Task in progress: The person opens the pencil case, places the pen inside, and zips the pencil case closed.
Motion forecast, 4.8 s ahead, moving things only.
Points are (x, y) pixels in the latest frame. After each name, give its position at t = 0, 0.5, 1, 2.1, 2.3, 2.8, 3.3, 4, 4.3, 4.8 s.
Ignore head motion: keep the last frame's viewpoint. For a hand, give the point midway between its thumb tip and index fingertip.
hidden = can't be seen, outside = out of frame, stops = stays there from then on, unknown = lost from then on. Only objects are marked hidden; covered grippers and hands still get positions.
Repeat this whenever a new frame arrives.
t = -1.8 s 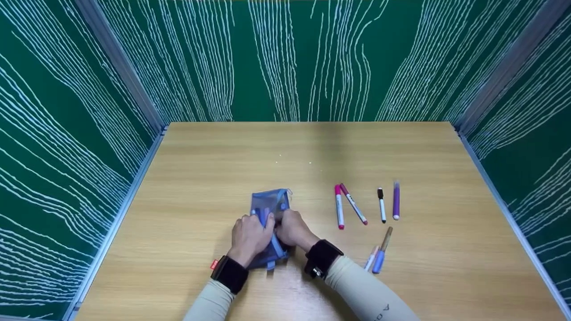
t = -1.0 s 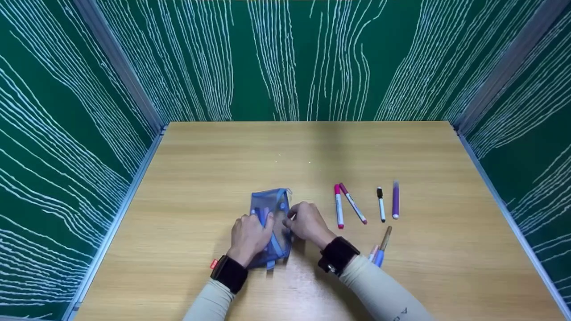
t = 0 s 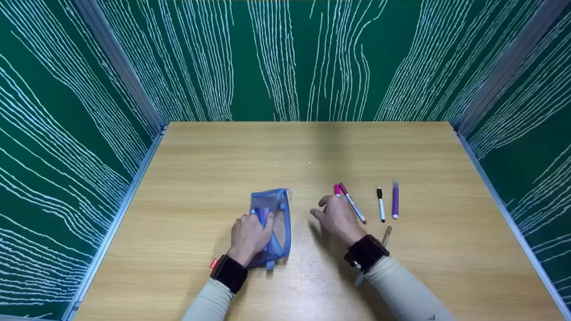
thick white marker with bright pink cap: (337, 192) (337, 192) (337, 205) (328, 205) (320, 209) (304, 218) (292, 223) (280, 224) stops
right hand: (327, 206) (345, 202) (352, 204) (339, 209) (332, 212) (315, 220) (304, 226) (293, 231) stops

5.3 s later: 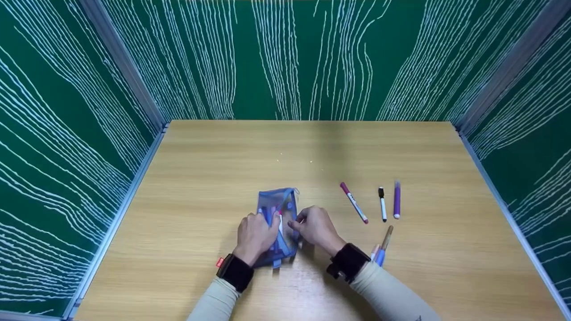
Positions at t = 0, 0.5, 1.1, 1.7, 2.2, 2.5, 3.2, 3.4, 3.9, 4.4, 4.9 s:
thin white marker with magenta cap: (354, 203) (354, 203) (354, 203) (349, 193) (349, 195) (351, 197) (339, 196) (335, 201) (321, 208) (307, 216) (296, 222)
right hand: (304, 224) (313, 219) (338, 203) (366, 202) (369, 204) (370, 204) (351, 201) (346, 206) (333, 213) (318, 221) (306, 225)

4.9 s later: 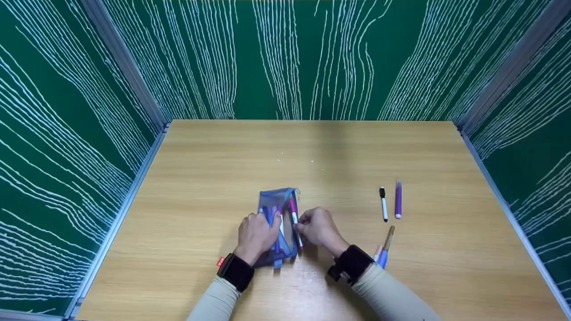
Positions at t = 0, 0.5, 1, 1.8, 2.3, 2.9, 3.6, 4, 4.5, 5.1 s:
thin white marker with magenta cap: (296, 224) (286, 229) hidden hidden hidden hidden hidden hidden hidden hidden
small white marker with black cap: (384, 204) (384, 204) (384, 204) (384, 204) (384, 204) (384, 204) (384, 204) (384, 204) (383, 199) (382, 192)
right hand: (306, 225) (296, 226) (293, 226) (290, 229) (291, 222) (305, 215) (335, 208) (358, 203) (386, 200) (398, 199)

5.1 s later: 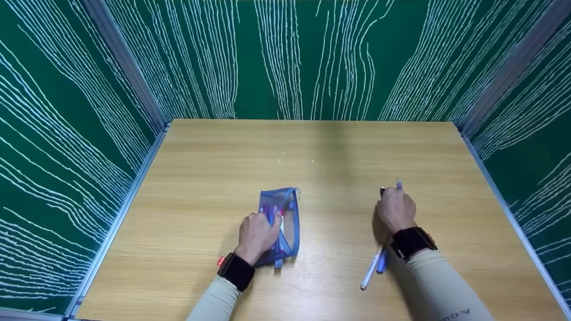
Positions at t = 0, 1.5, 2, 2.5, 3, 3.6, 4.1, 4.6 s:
small white marker with black cap: (383, 193) (354, 207) (342, 209) (326, 213) (307, 219) (287, 229) hidden hidden
right hand: (398, 200) (365, 211) (350, 206) (335, 211) (318, 218) (298, 227) (292, 226) (289, 229)

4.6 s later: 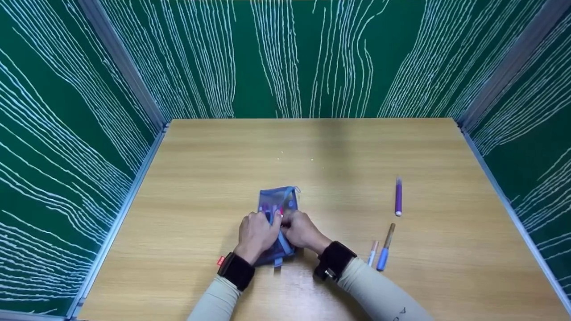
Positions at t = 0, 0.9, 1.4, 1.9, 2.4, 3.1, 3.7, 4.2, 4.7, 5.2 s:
white pen with peach cap: (371, 259) (371, 259) (371, 259) (371, 259) (371, 259) (357, 263) (351, 254) (327, 234) (314, 224) (301, 218)
right hand: (289, 228) (319, 225) (344, 227) (368, 230) (380, 242) (376, 253) (370, 251) (341, 233) (327, 221) (312, 215)

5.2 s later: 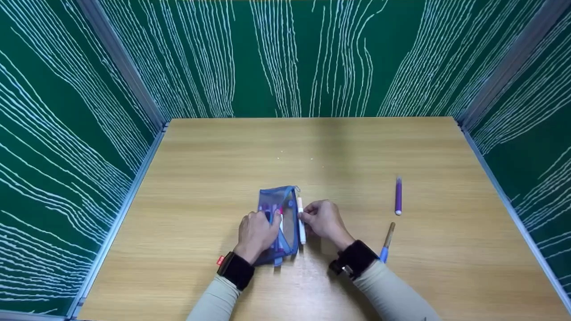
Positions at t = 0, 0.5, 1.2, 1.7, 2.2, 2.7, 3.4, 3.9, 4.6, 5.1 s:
right hand: (312, 215) (302, 214) (292, 216) (291, 216) (301, 213) (317, 212) (344, 215) (372, 226) (399, 236) (394, 234)

